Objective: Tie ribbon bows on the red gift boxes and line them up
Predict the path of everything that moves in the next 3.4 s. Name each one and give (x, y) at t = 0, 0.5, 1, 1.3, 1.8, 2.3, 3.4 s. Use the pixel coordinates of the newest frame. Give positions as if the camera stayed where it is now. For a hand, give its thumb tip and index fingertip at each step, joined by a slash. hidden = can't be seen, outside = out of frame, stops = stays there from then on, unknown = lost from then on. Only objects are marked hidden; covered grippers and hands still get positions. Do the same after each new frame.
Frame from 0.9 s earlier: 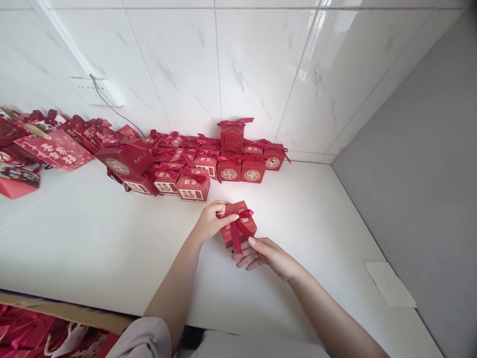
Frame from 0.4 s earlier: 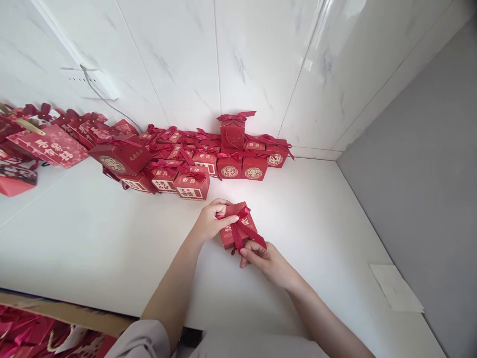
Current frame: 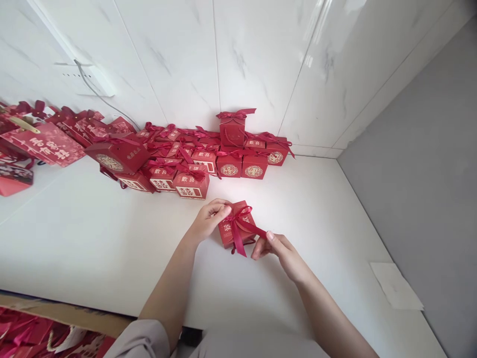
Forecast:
left hand: (230, 208)/(222, 220) (236, 217)/(214, 218) (232, 209)/(229, 210) (237, 218)/(234, 217) (238, 218)/(236, 220) (227, 215)/(225, 207) (229, 210)/(226, 224)
right hand: (265, 232)/(255, 256) (246, 253)/(247, 273) (266, 221)/(261, 218) (248, 214)/(249, 213) (244, 203)/(251, 209) (243, 210)/(243, 201) (242, 208)/(248, 216)

